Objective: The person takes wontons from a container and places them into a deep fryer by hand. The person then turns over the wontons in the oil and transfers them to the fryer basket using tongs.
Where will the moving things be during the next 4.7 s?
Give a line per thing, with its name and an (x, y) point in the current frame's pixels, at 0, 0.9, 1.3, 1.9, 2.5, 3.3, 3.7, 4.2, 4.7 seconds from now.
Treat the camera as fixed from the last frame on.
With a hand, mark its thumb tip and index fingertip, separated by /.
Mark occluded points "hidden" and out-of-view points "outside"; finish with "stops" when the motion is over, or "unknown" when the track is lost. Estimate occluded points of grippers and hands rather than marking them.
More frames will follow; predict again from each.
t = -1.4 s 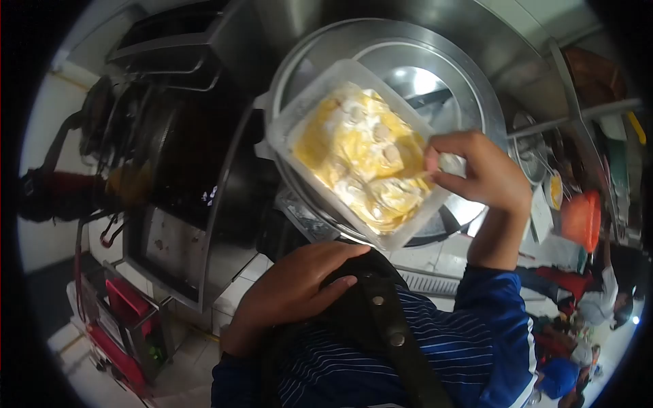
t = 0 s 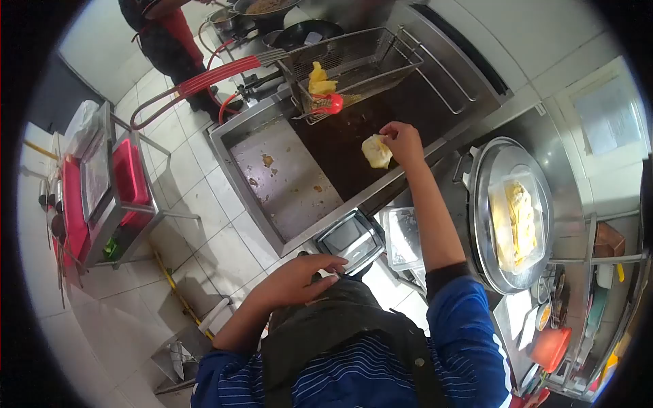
yellow wonton: (377, 151) (378, 115) stops
yellow wonton: hidden hidden hidden hidden hidden hidden (525, 237) (528, 227) (453, 195)
right hand: (385, 141)/(384, 133) (532, 252)/(535, 244) (534, 234)/(536, 230) (530, 225)/(531, 222) (545, 239)/(546, 234) (529, 240)/(534, 227) (528, 239)/(530, 229) (546, 233)/(547, 226) (456, 185)/(458, 181)

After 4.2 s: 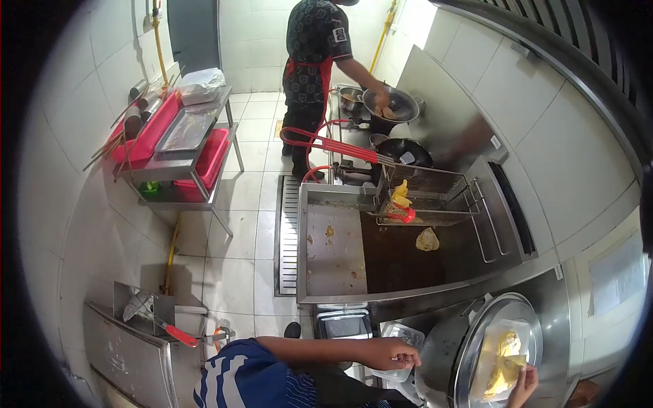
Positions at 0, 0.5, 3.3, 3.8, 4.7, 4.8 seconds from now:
red-handled metal tongs: (396, 214) (396, 214) (396, 214) (396, 214) (391, 208) (414, 212)
yellow wonton: (509, 369) (452, 316) (412, 227) stops
left hand: (408, 366)/(418, 364) (364, 339)/(374, 336) unknown
right hand: (523, 368)/(526, 363) (463, 304)/(465, 303) unknown

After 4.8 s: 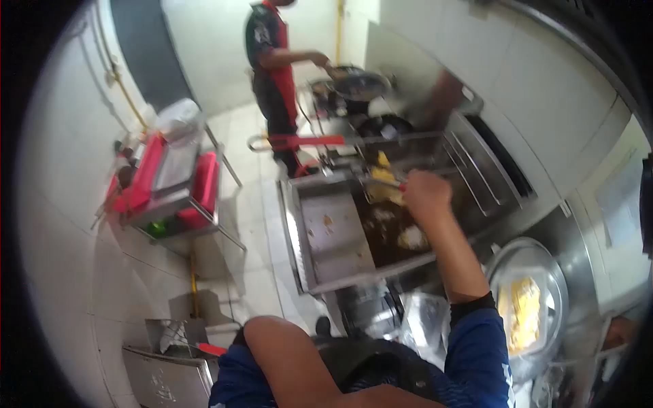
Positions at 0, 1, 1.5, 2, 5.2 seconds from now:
red-handled metal tongs: (386, 183) (416, 235) (410, 238) (410, 230) (394, 240)
yellow wonton: (412, 238) (401, 238) (402, 222) (387, 229) (382, 235)
left hand: outside (313, 318)/(321, 306) (322, 312)/(331, 299) (328, 311)/(336, 299) unknown
right hand: (409, 189)/(411, 185) (431, 243)/(433, 243) (422, 247)/(429, 244) (421, 242)/(427, 241) (410, 257)/(414, 255)

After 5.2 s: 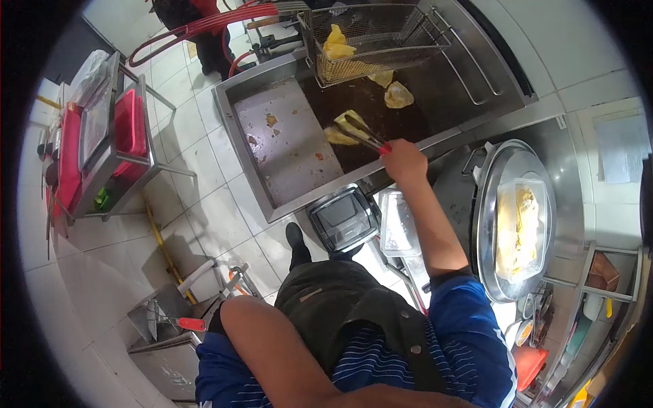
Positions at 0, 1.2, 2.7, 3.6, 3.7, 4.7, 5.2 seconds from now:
red-handled metal tongs: (363, 135) (369, 141) (389, 89) (401, 105) (398, 107) (382, 144) (372, 147)
yellow wonton: (398, 96) (398, 96) (398, 96) (399, 93) (392, 96) (370, 122) (370, 122)
yellow wonton: (346, 129) (357, 129) (356, 152) stops
right hand: (388, 155)/(392, 153) (397, 155)/(397, 155) (399, 105)/(404, 108) (414, 122)/(416, 124) (411, 125)/(414, 128) (395, 175)/(404, 165) (380, 178)/(390, 168)

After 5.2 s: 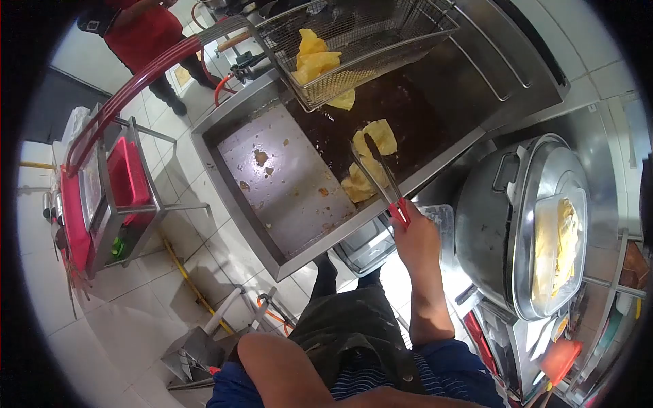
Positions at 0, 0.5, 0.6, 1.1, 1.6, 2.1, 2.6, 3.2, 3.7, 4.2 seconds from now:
red-handled metal tongs: (382, 181) (380, 180) (379, 180) (379, 195) (302, 88) stops
yellow wonton: hidden hidden hidden hidden hidden hidden hidden (556, 254) (575, 248) (593, 245)
right hand: (396, 220)/(407, 203) (394, 219)/(403, 202) (396, 219)/(404, 202) (433, 263)/(440, 225) (329, 128)/(342, 97) (310, 148)/(344, 95) (418, 329)/(419, 310) (565, 275)/(569, 271) (592, 257)/(594, 254) (617, 246)/(615, 244)

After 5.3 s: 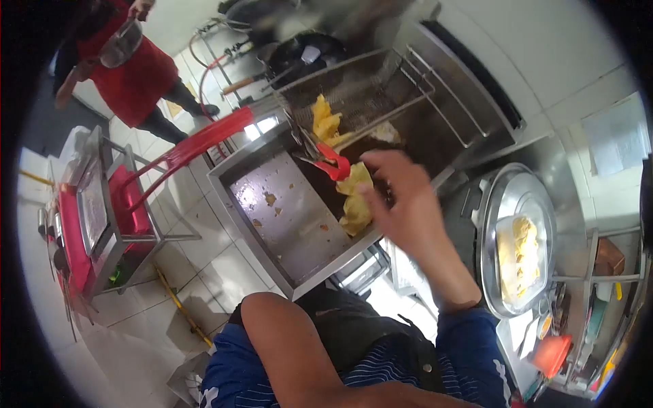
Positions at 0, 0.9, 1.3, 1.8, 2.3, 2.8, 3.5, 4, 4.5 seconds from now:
left hand: outside (374, 300)/(369, 296) (343, 310)/(337, 306) unknown
right hand: (374, 188)/(379, 162) (431, 325)/(428, 316) (443, 348)/(438, 343) unknown

